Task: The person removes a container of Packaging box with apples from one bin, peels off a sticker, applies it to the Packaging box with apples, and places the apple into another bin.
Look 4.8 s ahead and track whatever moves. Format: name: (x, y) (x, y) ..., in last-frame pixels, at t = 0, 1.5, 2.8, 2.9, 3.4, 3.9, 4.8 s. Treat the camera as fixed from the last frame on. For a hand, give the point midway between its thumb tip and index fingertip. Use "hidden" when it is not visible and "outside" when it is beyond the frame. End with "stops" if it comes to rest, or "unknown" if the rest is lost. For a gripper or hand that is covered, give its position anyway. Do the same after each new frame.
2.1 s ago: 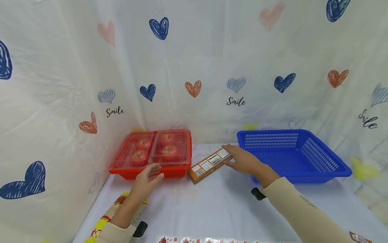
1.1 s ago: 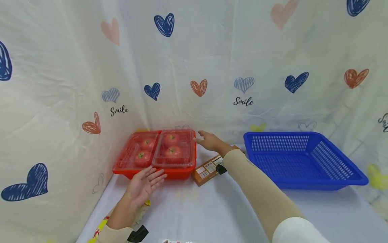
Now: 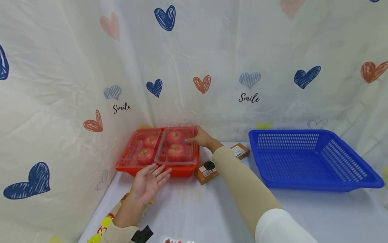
clear plastic box with two apples: (178, 144) (178, 142) (187, 165) (189, 167) (201, 178) (205, 189) (218, 196)
left hand: (159, 162) (165, 160) (163, 171) (164, 171) (174, 174) (177, 175) (192, 178)
right hand: (192, 135) (200, 123) (225, 143) (226, 147) (239, 167) (248, 185) (261, 203)

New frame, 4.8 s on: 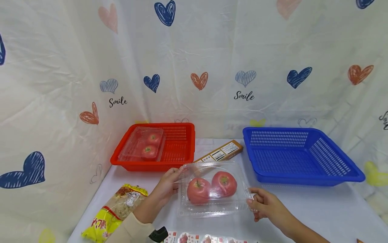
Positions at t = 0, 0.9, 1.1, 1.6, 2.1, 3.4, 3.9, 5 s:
clear plastic box with two apples: (213, 188) (221, 191) (221, 192) stops
white fruit label sticker: (171, 238) (171, 238) (171, 238) (171, 238) (171, 238) (171, 238) (171, 238) (195, 214)
left hand: (187, 172) (199, 171) (200, 171) (201, 174) (198, 174) (168, 241) outside (198, 210)
right hand: (253, 195) (259, 202) (260, 203) (261, 206) (262, 205) (230, 208) (227, 209) (213, 213)

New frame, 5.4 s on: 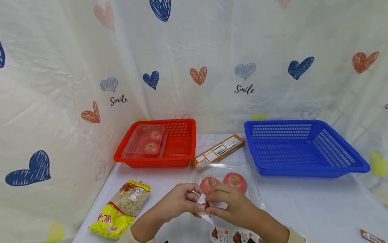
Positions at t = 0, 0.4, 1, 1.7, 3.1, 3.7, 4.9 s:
white fruit label sticker: (204, 208) (208, 206) (208, 209) (206, 211) hidden hidden (207, 216)
left hand: (210, 204) (208, 203) (208, 205) (207, 207) (203, 206) (197, 210) (181, 227)
right hand: (210, 209) (213, 206) (209, 211) (208, 211) (208, 215) (209, 217) (219, 217)

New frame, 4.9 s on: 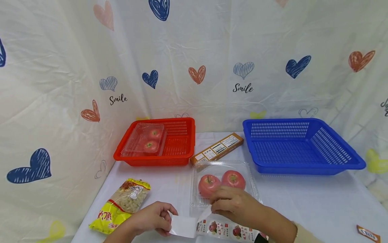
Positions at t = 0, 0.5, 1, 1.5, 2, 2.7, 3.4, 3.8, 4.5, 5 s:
strip of fruit stickers: (223, 229) (225, 233) (227, 235) (233, 233) stops
white fruit label sticker: (206, 213) (219, 205) (223, 198) (222, 191) (221, 183) stops
left hand: (180, 223) (172, 226) (170, 230) (178, 213) (196, 188) (200, 189) stops
right hand: (217, 213) (225, 207) (233, 195) (230, 185) (226, 175) (224, 174) (224, 172) (224, 172) (224, 176) (221, 179)

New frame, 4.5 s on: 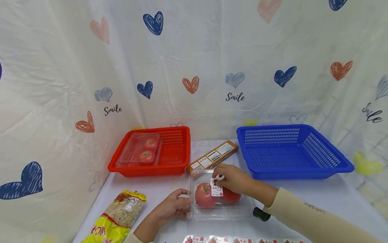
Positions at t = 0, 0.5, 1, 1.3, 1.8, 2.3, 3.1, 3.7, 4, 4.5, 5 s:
left hand: (197, 197) (196, 197) (197, 197) (196, 196) (196, 196) (196, 198) (197, 198) (196, 197) (195, 186) (198, 176) (192, 179)
right hand: (220, 183) (218, 185) (221, 191) (222, 194) (233, 195) (229, 183) (227, 189) (235, 195) (243, 198) (257, 198) (257, 205)

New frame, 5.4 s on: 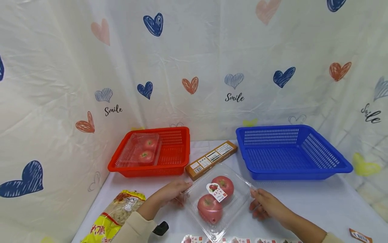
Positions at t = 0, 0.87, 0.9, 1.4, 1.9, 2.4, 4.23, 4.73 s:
clear plastic box with two apples: (217, 200) (219, 204) (220, 204) (231, 199) (252, 168) (276, 150) (305, 147) hidden
white fruit label sticker: (216, 192) (216, 196) (216, 196) (226, 190) (249, 162) (273, 139) (300, 142) hidden
left hand: (196, 188) (198, 216) (198, 217) (203, 214) (224, 194) (248, 172) (259, 167) (259, 166)
right hand: (257, 196) (243, 200) (243, 198) (251, 182) (276, 159) (300, 137) (332, 140) unknown

